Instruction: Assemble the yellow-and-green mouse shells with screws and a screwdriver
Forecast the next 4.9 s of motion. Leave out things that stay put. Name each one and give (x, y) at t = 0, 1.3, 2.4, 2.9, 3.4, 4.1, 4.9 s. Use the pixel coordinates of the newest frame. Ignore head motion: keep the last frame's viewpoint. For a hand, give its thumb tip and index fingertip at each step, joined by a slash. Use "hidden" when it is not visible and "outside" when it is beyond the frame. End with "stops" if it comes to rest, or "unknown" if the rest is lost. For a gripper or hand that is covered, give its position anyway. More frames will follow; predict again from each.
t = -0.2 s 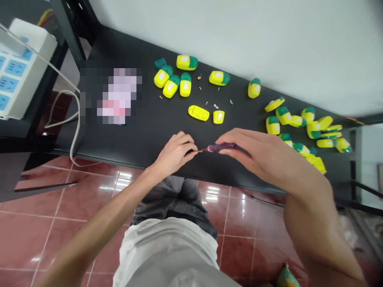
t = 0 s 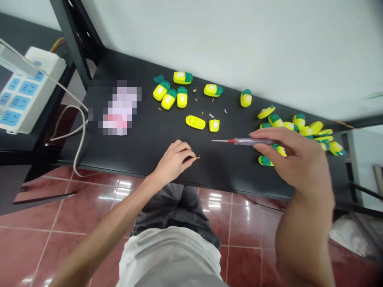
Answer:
left hand: (195, 158)/(194, 161) (193, 121)/(194, 121) (198, 110)/(197, 109) (200, 111)/(194, 113) (197, 95)/(187, 113) (201, 114)/(194, 118) (200, 121)/(196, 122)
right hand: (249, 145)/(247, 142) (198, 128)/(197, 123) (199, 123)/(198, 127) (198, 123)/(197, 127) (198, 123)/(197, 128) (198, 122)/(196, 126) (191, 133)/(190, 117)

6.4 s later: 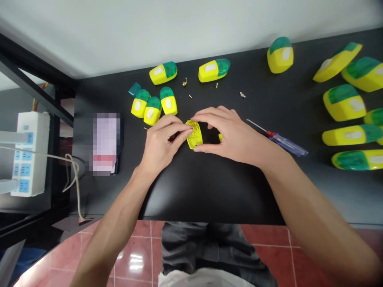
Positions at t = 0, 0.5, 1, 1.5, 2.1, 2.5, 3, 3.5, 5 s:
open yellow mouse base shell: (194, 135) (194, 134) (194, 134) (193, 134) (193, 135) (193, 135) (192, 134) (192, 135) (183, 129)
left hand: (192, 132)/(193, 132) (191, 134)/(194, 130) (192, 132)/(191, 132) (194, 132)/(190, 131) (192, 132)/(192, 132) (190, 133)/(190, 133) (191, 134)/(189, 132) (193, 137)/(190, 133) (188, 131)/(187, 114)
right hand: (194, 145)/(189, 127) (194, 144)/(189, 126) (193, 144)/(187, 127) (192, 143)/(187, 129) (192, 144)/(188, 130) (192, 144)/(187, 130) (192, 144)/(187, 129) (190, 144)/(186, 129) (230, 99)/(222, 93)

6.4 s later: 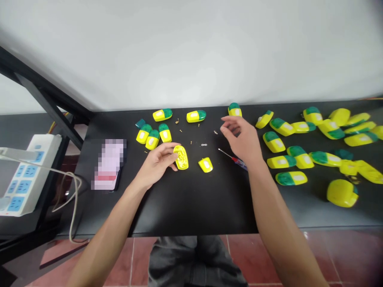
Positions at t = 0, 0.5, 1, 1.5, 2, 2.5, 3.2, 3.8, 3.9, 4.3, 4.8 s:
open yellow mouse base shell: (181, 157) (184, 163) stops
small brass contact piece: (177, 121) (177, 121) (177, 121) (177, 122) (177, 122) (187, 116) (188, 115) (190, 117) (189, 118) (196, 122) (197, 117)
left hand: (181, 155)/(182, 148) (181, 159)/(183, 154) (175, 132)/(178, 128) (178, 122)/(180, 124) (175, 125)/(180, 123) (188, 117)/(189, 110) (190, 120)/(191, 109) (189, 121)/(191, 111) (190, 120)/(192, 112) (187, 123)/(189, 117) (182, 158)/(186, 157)
right hand: (222, 130)/(218, 123) (215, 136)/(213, 131) (216, 116)/(213, 109) (201, 125)/(195, 118) (196, 124)/(189, 120) (188, 119)/(184, 117) (191, 115)/(187, 114) (188, 121)/(185, 121) (187, 122)/(186, 123) (191, 120)/(192, 122) (196, 116)/(195, 118)

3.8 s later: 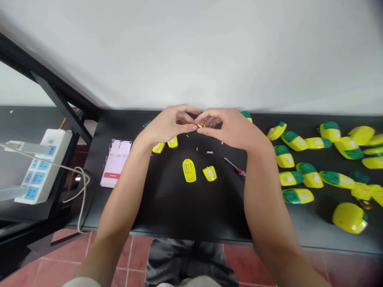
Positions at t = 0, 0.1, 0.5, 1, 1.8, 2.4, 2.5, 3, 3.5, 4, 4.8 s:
open yellow mouse base shell: (189, 171) (189, 171) (189, 171) (190, 172) (196, 142) (198, 125) (199, 125) (202, 120) (204, 114) (205, 113) (201, 119)
small brass contact piece: (199, 126) (199, 126) (204, 132) (206, 127) (205, 129) (203, 123) (203, 124) (204, 118) (207, 110) (206, 111) hidden
left hand: (198, 130)/(201, 120) (199, 130)/(202, 120) (196, 131)/(199, 125) (187, 164)/(191, 162) (193, 136)/(193, 138) (199, 112)/(205, 114) (199, 112)/(205, 113) (205, 120)/(210, 105) (210, 118)/(217, 93) (212, 120)/(219, 94) (210, 118)/(214, 107)
right hand: (197, 130)/(194, 129) (196, 131)/(194, 131) (201, 130)/(201, 131) (206, 125)/(204, 127) (203, 127)/(203, 128) (200, 122)/(203, 122) (200, 121)/(204, 123) (202, 118)/(207, 119) (209, 112)/(211, 113) (207, 113)/(210, 112) (201, 115)/(208, 107)

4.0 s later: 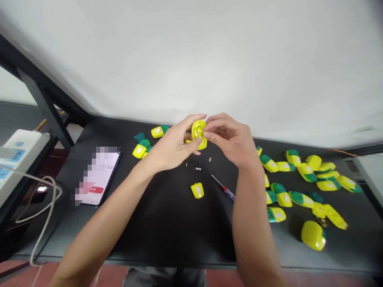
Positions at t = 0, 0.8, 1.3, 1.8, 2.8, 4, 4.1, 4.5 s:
open yellow mouse base shell: (199, 135) (195, 140) (185, 167) (185, 172) (187, 177) (192, 184) (193, 185) (190, 184)
small silver metal link: (198, 169) (198, 169) (198, 169) (192, 167) hidden hidden hidden (191, 176)
left hand: (205, 140)/(211, 119) (202, 138)/(206, 128) (192, 164)/(188, 156) (190, 172)/(190, 161) (190, 176)/(195, 168) (192, 182)/(199, 171) (192, 181)/(199, 171) (191, 177)/(196, 166)
right hand: (201, 135)/(203, 134) (195, 135)/(201, 128) (203, 171)/(201, 168) (192, 168)/(193, 169) (191, 173)/(189, 176) (196, 176)/(192, 181) stops

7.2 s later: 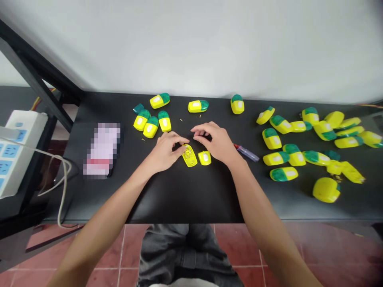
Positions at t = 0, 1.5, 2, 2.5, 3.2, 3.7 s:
screwdriver with red and purple handle: (241, 149) (241, 147) (220, 135) (217, 139) stops
left hand: (186, 147)/(190, 144) (185, 132)/(186, 134) (187, 134)/(188, 136) (190, 137)/(191, 138) (190, 139)/(191, 140) (188, 137)/(189, 138)
right hand: (195, 137)/(190, 135) (234, 150)/(239, 146) (219, 137)/(212, 135) (217, 142)/(210, 139) (216, 142)/(209, 140) (220, 142)/(216, 137)

